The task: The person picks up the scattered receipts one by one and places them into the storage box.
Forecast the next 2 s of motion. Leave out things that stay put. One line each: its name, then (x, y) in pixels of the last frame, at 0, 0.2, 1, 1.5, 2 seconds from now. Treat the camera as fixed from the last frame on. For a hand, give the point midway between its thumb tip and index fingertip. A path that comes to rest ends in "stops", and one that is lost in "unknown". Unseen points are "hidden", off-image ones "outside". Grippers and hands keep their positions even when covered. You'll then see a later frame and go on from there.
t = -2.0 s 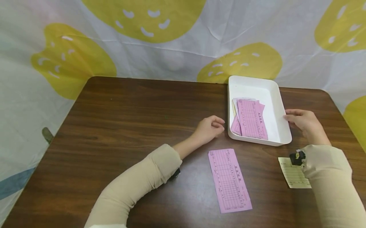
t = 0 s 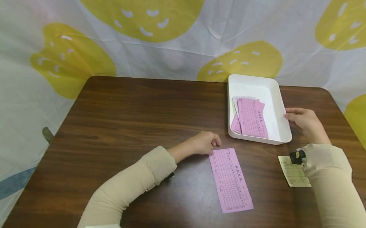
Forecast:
pink receipt: (231, 180) (231, 180) (225, 181) (233, 169) (243, 147)
left hand: (217, 147) (217, 147) (217, 148) (219, 142) (219, 129)

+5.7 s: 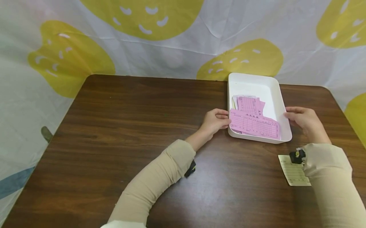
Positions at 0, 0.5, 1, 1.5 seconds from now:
right hand: (281, 112) (281, 111) (284, 112) (288, 130)

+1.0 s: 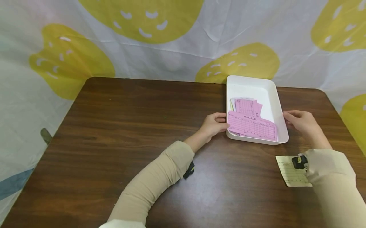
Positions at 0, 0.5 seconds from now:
right hand: (281, 114) (285, 131)

